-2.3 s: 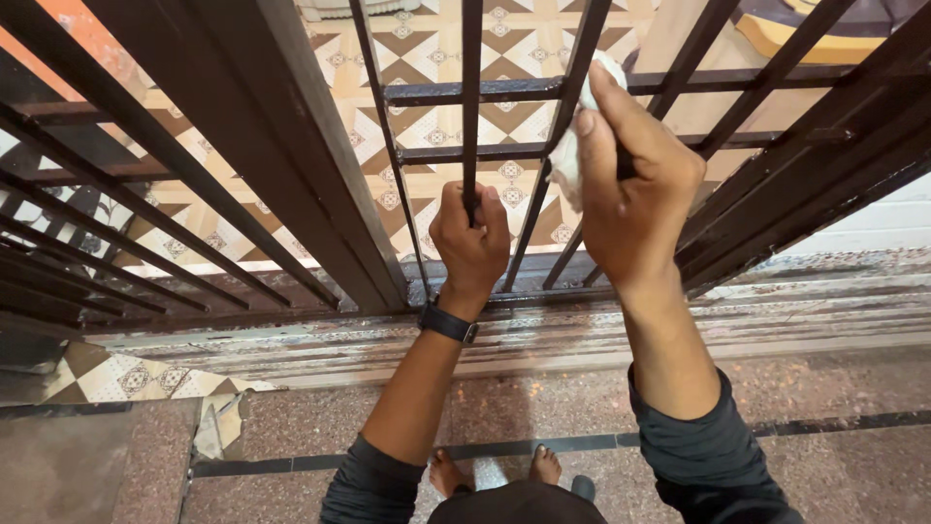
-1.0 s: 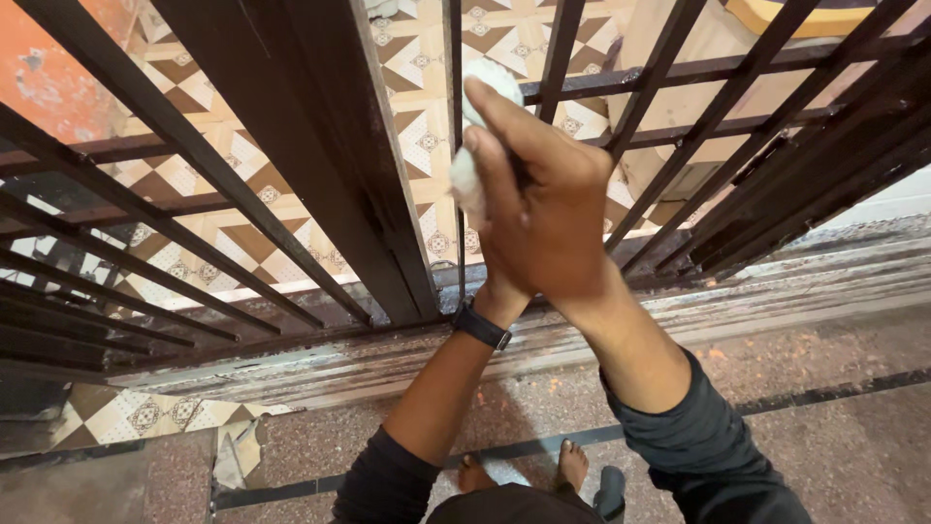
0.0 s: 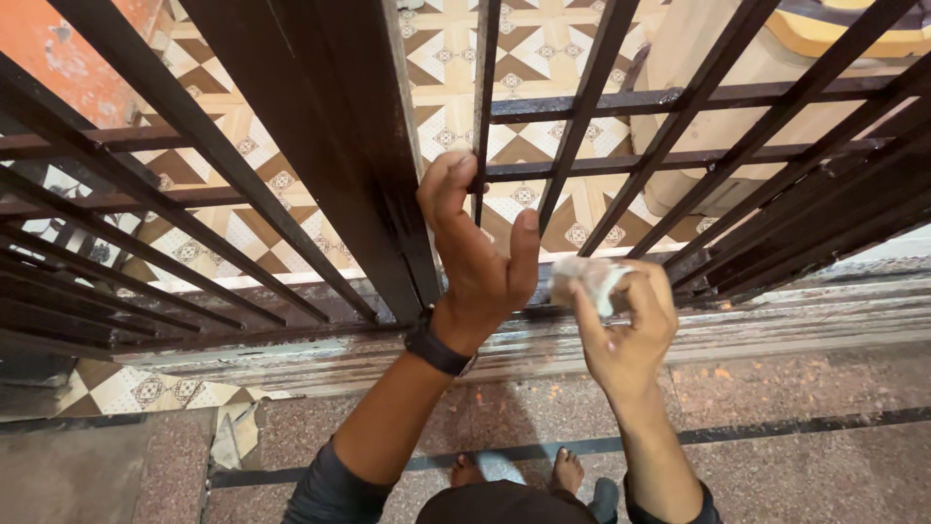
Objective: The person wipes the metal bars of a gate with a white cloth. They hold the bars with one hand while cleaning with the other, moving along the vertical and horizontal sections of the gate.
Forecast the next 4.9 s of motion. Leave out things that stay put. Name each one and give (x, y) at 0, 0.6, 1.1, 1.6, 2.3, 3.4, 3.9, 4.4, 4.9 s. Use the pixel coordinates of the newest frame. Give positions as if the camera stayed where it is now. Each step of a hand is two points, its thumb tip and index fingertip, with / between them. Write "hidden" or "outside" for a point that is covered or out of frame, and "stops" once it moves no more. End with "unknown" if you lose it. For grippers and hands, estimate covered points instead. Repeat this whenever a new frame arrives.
white cloth: (586, 282) (545, 262) (541, 227) (526, 195) (502, 288) (510, 231) (498, 297) (594, 239) (560, 234)
left hand: (525, 209)/(465, 157) (501, 188)/(470, 146) (492, 194)/(469, 140) (477, 206)/(462, 140) (486, 192)/(459, 142) (476, 195)/(453, 137) (484, 184)/(454, 136) (476, 179)/(448, 135) (478, 176)/(447, 133)
right hand: (575, 282)/(601, 286) (547, 259)/(557, 244) (551, 242)/(541, 206) (531, 203)/(524, 199) (504, 282)/(505, 269) (518, 237)/(515, 228) (504, 300)/(505, 280) (598, 246)/(595, 223) (567, 229)/(561, 220)

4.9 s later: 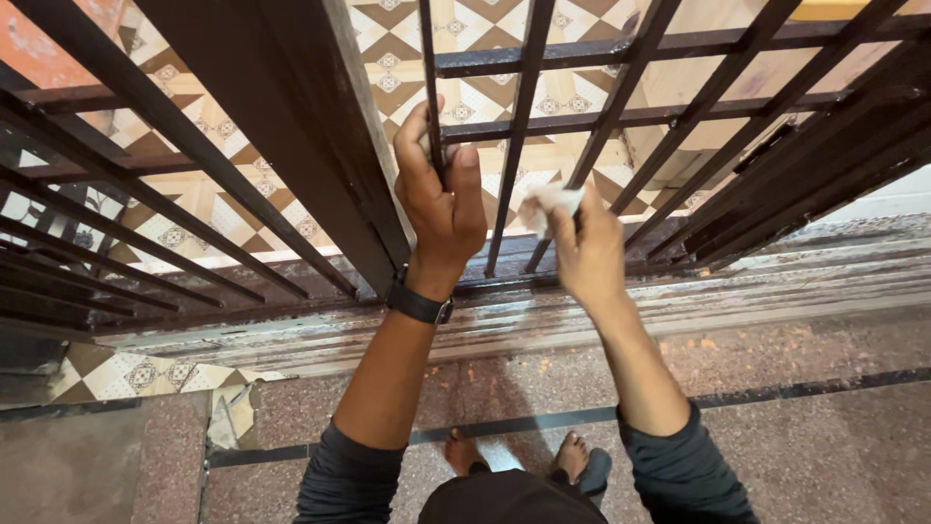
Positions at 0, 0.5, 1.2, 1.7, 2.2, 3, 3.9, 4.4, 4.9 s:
white cloth: (550, 207) (526, 265) (578, 160) (540, 242) (608, 243) (576, 214) (614, 149) (571, 224) (598, 256)
left hand: (464, 147)/(431, 101) (474, 143)/(434, 99) (468, 151)/(423, 110) (532, 189)/(499, 163) (510, 140)/(505, 160) (511, 141)/(505, 152) (506, 140)/(501, 147) stops
right hand: (556, 201)/(550, 193) (527, 268)/(533, 248) (588, 165)/(579, 150) (536, 239)/(536, 226) (605, 252)/(609, 228) (581, 211)/(578, 211) (616, 138)/(608, 145) (579, 215)/(571, 214) (600, 260)/(599, 238)

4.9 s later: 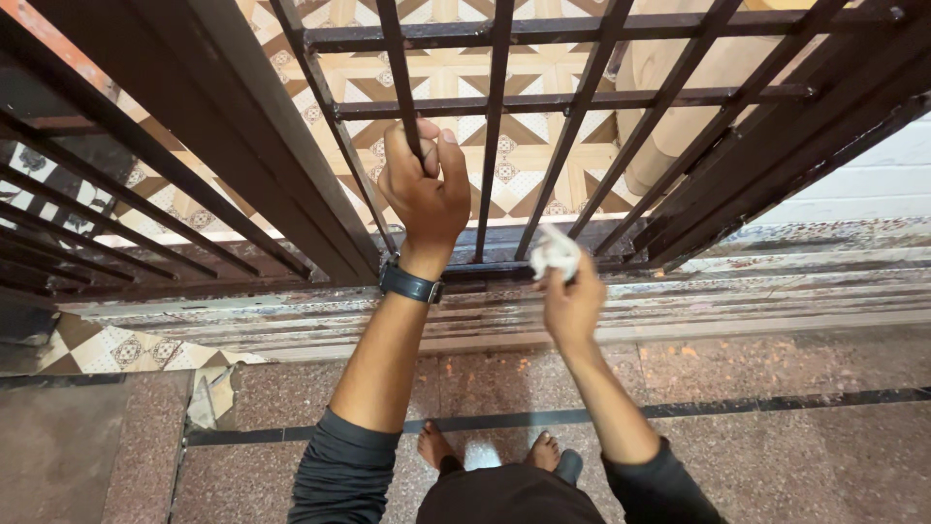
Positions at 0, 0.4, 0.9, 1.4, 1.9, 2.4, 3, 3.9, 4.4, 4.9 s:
white cloth: (554, 255) (616, 154) (611, 148) (646, 146) (631, 168) (573, 245) (645, 139) (635, 259) (658, 179) (703, 145)
right hand: (556, 259)/(557, 237) (617, 175)/(624, 124) (625, 151)/(636, 131) (609, 119)/(619, 145) (588, 157)/(613, 169) (545, 238)/(560, 247) (594, 124)/(609, 134) (650, 260)/(645, 243) (615, 191)/(680, 150) (648, 140)/(683, 159)

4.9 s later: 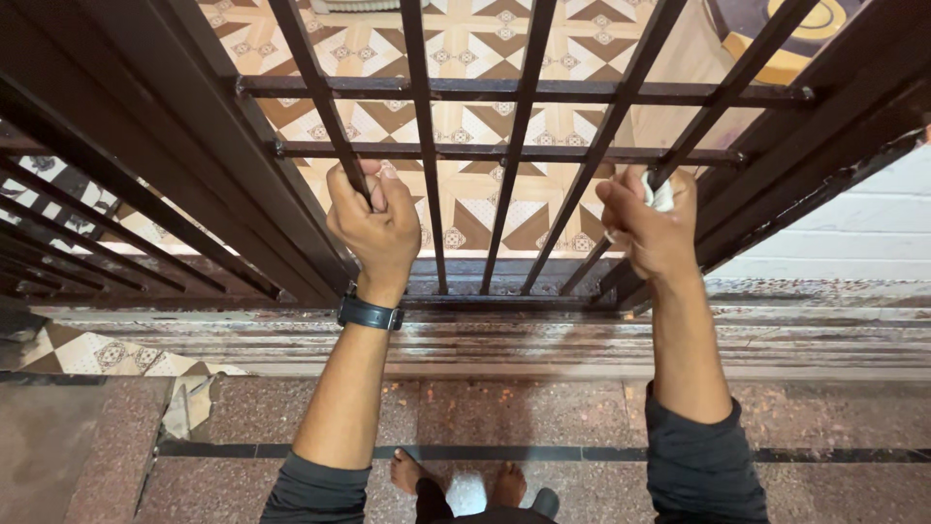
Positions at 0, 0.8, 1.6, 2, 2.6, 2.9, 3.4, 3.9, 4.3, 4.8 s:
white cloth: (656, 192) (596, 262) (655, 192) (627, 270) (528, 303) (439, 309) (494, 311) (596, 320) (565, 313) (555, 303)
left hand: (383, 164)/(377, 167) (386, 168)/(377, 167) (384, 168)/(377, 167) (387, 167)/(377, 165) (404, 174)/(394, 170) stops
right hand: (604, 183)/(637, 204) (563, 246)/(580, 268) (610, 179)/(628, 174) (647, 273)/(645, 253) (537, 307)/(539, 295) (436, 310)/(430, 291) (504, 315)/(496, 291) (597, 330)/(614, 300) (552, 327)/(564, 295) (453, 315)/(458, 271)

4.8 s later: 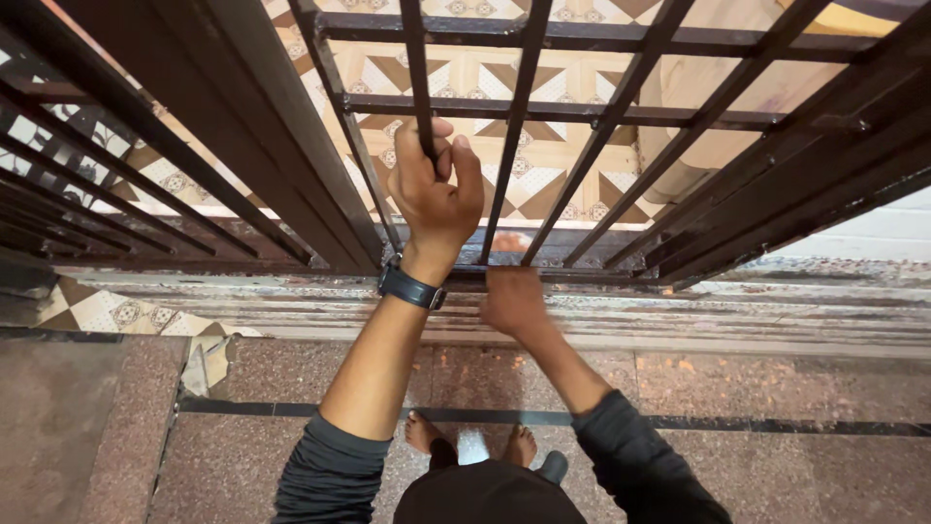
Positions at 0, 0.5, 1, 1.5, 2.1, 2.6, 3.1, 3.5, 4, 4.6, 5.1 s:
white cloth: (590, 279) (580, 270) (599, 265) hidden hidden (580, 258) hidden hidden hidden hidden (590, 272)
left hand: (459, 135)/(444, 126) (461, 130)/(448, 127) (459, 130)/(446, 122) (464, 134)/(451, 128) (464, 136)/(449, 128) (460, 131)/(449, 125) (455, 130)/(444, 125) (456, 128)/(444, 127) (475, 145)/(454, 129) (476, 141)/(460, 129) (463, 131)/(449, 124)
right hand: (486, 289)/(493, 243) (564, 296)/(586, 271) (571, 306)/(605, 268) (534, 293)/(554, 260) (431, 295)/(440, 279) (551, 285)/(581, 248) (456, 290)/(478, 242) (496, 278)/(522, 242) (477, 294)/(491, 260) (444, 288)/(449, 266) (574, 284)/(584, 247)

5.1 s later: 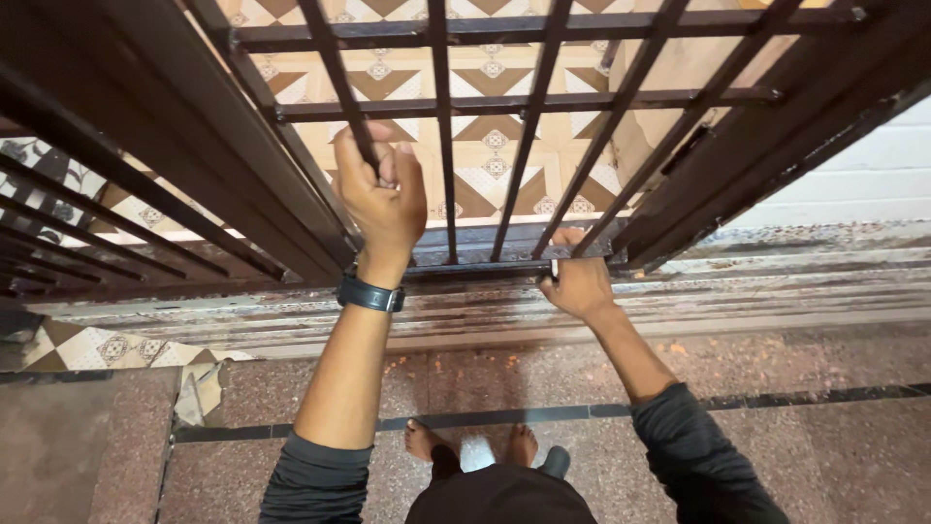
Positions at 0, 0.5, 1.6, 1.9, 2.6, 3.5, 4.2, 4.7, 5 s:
white cloth: (557, 265) (632, 282) (620, 265) (698, 210) (716, 135) (719, 139) (663, 190) (614, 271) (633, 166)
right hand: (543, 279)/(548, 241) (635, 289)/(635, 276) (612, 265)/(610, 246) (709, 220)/(681, 199) (738, 130)/(736, 110) (720, 138)/(713, 124) (665, 188)/(659, 179) (618, 270)/(626, 253) (638, 181)/(648, 157)

